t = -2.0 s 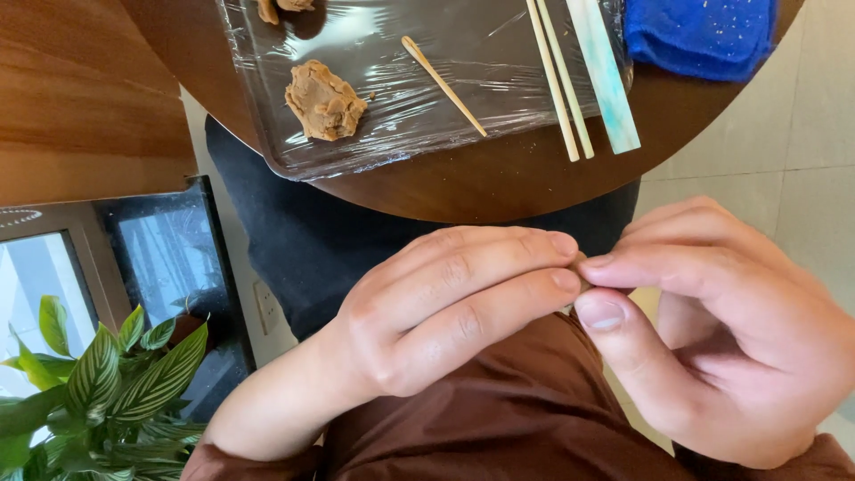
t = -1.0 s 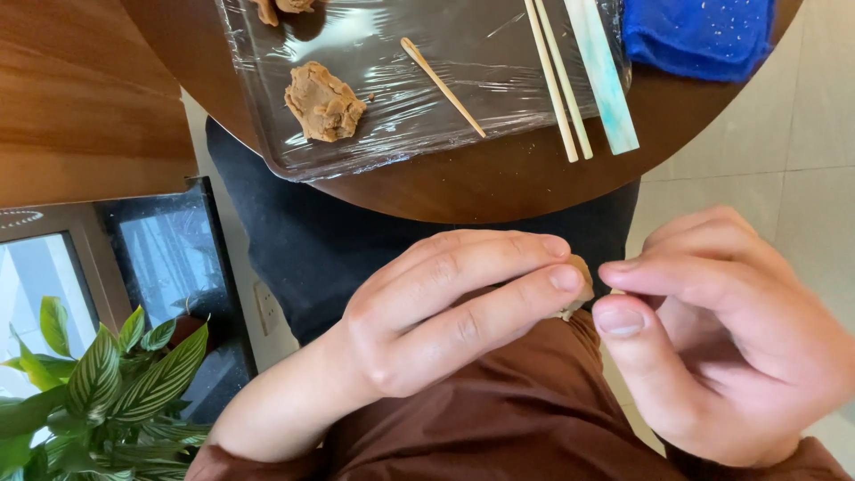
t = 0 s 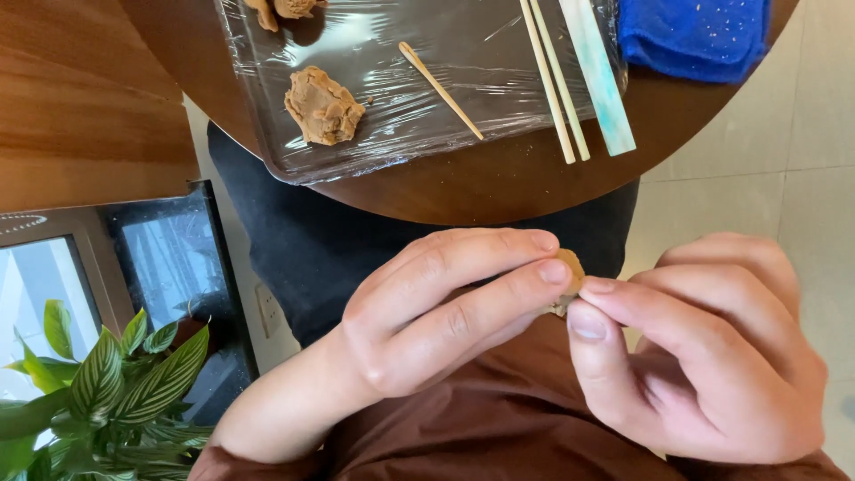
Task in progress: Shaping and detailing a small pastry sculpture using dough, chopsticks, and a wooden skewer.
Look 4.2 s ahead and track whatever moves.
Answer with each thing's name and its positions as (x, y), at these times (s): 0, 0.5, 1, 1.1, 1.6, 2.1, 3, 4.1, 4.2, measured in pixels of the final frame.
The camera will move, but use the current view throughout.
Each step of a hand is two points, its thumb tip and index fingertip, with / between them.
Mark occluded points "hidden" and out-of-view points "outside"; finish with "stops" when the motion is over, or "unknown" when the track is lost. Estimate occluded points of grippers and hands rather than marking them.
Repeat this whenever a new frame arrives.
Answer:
left hand: (547, 303)/(553, 267) (533, 326)/(555, 279) (544, 318)/(549, 276) (539, 325)/(553, 278) (550, 319)/(559, 276) (548, 310)/(557, 274) (535, 331)/(558, 297) (527, 339)/(554, 294) (523, 335)/(552, 291)

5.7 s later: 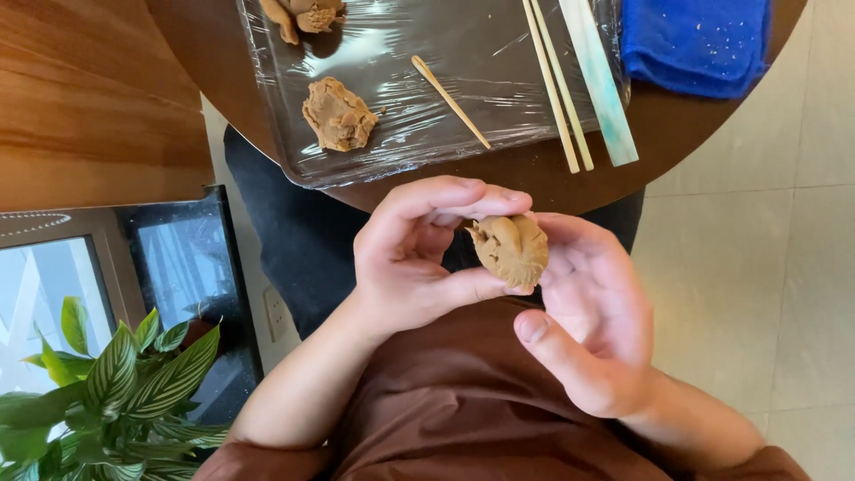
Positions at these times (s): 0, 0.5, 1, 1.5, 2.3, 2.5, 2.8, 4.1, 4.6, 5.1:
textured brown dough sculpture: (510, 250) (519, 258) (519, 203) (475, 84) (476, 50) stops
left hand: (506, 290)/(474, 193) (509, 296)/(501, 182) (533, 219)/(498, 151) (493, 81)/(428, 14) (495, 66)/outside (500, 74)/outside (348, 124)/(306, 86) (352, 130)/(332, 103) (352, 129)/(320, 86) (416, 199)/(420, 169)
right hand: (530, 319)/(539, 224) (583, 314)/(596, 244) (537, 278)/(570, 172) (553, 260)/(593, 171) (550, 272)/(583, 183) (550, 273)/(583, 184) (552, 267)/(581, 190) (368, 115)/(362, 99) (387, 115)/(381, 116) (424, 185)/(408, 193)

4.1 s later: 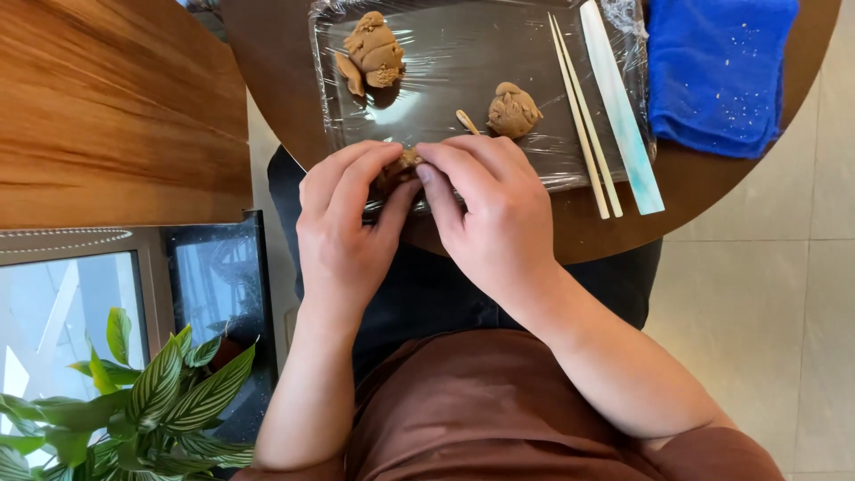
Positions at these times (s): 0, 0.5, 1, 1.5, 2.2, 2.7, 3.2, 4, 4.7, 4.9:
small piece of brown dough: hidden (438, 161) hidden hidden (325, 169) (376, 156) hidden hidden hidden hidden
left hand: (408, 173)/(395, 150) (411, 173)/(389, 137) (467, 237)/(474, 211) (434, 215)/(435, 194) (324, 182)/(321, 147) (378, 170)/(377, 136) (304, 152)/(312, 133) (469, 218)/(501, 206) (505, 260)/(531, 267) (492, 263)/(538, 239)
right hand: (427, 162)/(423, 149) (448, 164)/(441, 165) (473, 225)/(456, 230) (444, 206)/(428, 219) (386, 145)/(387, 146) (387, 161)/(386, 146) (371, 149)/(378, 143) (516, 235)/(497, 216) (524, 282)/(515, 245) (542, 273)/(533, 251)

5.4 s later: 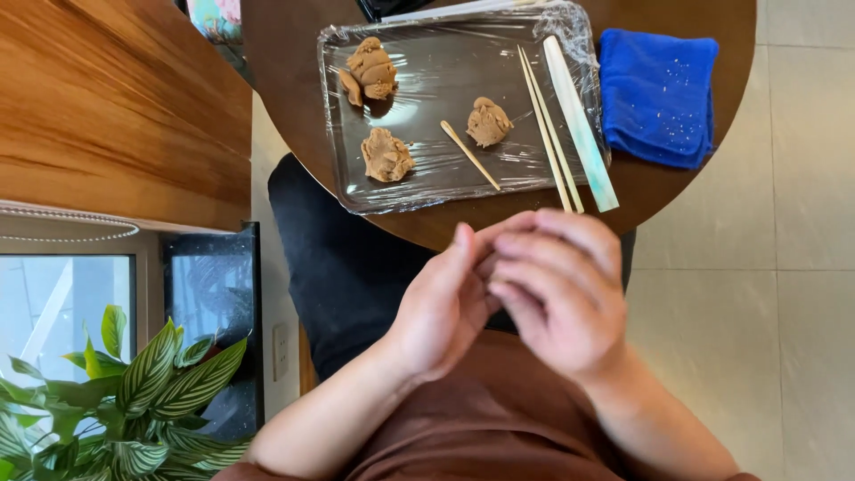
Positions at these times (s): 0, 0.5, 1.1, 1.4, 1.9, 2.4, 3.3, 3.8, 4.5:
small piece of brown dough: hidden hidden hidden hidden hidden (475, 297) (451, 315) (465, 301) hidden
left hand: (467, 231)/(529, 224) (434, 219)/(484, 196) (427, 236)/(498, 174) (391, 226)/(466, 163) (445, 232)/(527, 196) (429, 214)/(517, 181) (352, 253)/(436, 158) (376, 243)/(468, 160) (362, 250)/(447, 156)
right hand: (497, 286)/(497, 259) (429, 381)/(405, 238) (368, 447)/(312, 298) (386, 438)/(352, 301) (434, 380)/(416, 242) (504, 375)/(502, 291) (446, 433)/(452, 320) (480, 406)/(488, 294) (445, 413)/(455, 297)

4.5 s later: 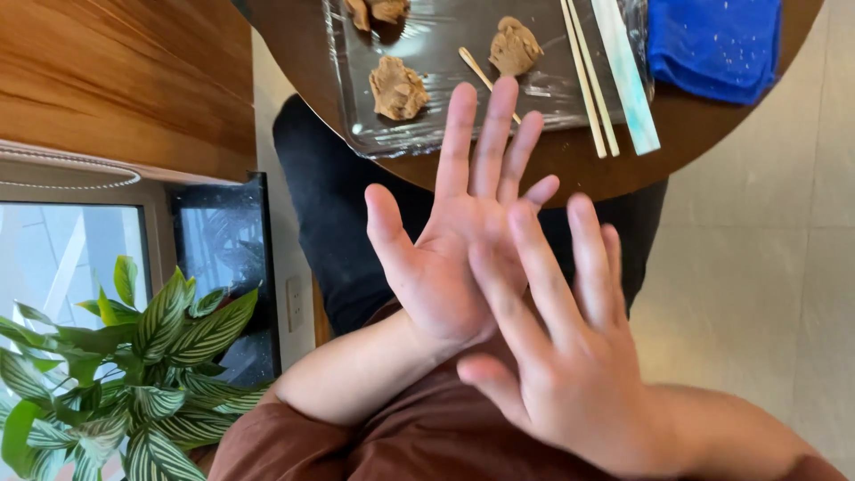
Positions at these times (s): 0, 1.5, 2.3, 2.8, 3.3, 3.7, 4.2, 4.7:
textured brown dough sculpture: (514, 47) (514, 47) (531, 37) (555, 56) (560, 58) (560, 70) (568, 73) (571, 80)
small piece of brown dough: hidden (611, 120) (594, 72) (593, 83) (588, 89) (590, 91) (598, 96) (602, 105)
left hand: (372, 196)/(469, 87) (540, 84)/outside (549, 58)/outside (581, 75)/outside (590, 76)/outside (595, 81)/outside (588, 102)/outside (587, 110)/(538, 3)
right hand: (465, 373)/(476, 250) (617, 128)/(611, 111) (594, 81)/(606, 57) (596, 88)/(606, 74) (588, 95)/(605, 78) (592, 96)/(608, 83) (600, 102)/(616, 85) (601, 115)/(622, 91)

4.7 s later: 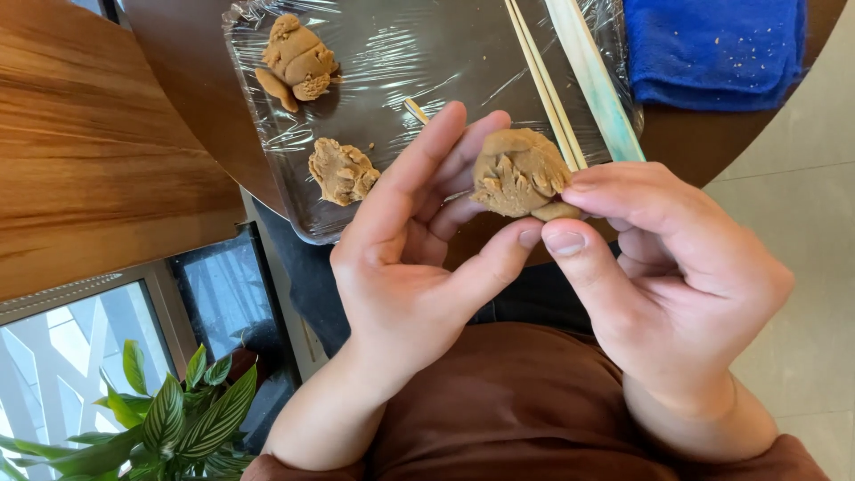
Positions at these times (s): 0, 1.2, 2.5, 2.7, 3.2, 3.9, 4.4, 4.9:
textured brown dough sculpture: (520, 172) (522, 197) (529, 210) (527, 212) (530, 221) (532, 246) (529, 244) (518, 225)
small piece of brown dough: (557, 211) (562, 237) (568, 249) (567, 250) (568, 260) (572, 290) (571, 283) (560, 265)
left hand: (532, 241)/(453, 113) (531, 262)/(455, 127) (546, 293)/(468, 161) (547, 282)/(466, 163) (542, 296)/(470, 170) (535, 319)/(471, 187) (535, 310)/(461, 190) (526, 295)/(451, 169)
right hand: (558, 225)/(580, 193) (578, 247)/(589, 219) (591, 262)/(604, 232) (588, 267)/(602, 234) (577, 281)/(598, 243) (595, 300)/(595, 270) (590, 306)/(587, 267) (603, 290)/(600, 242)

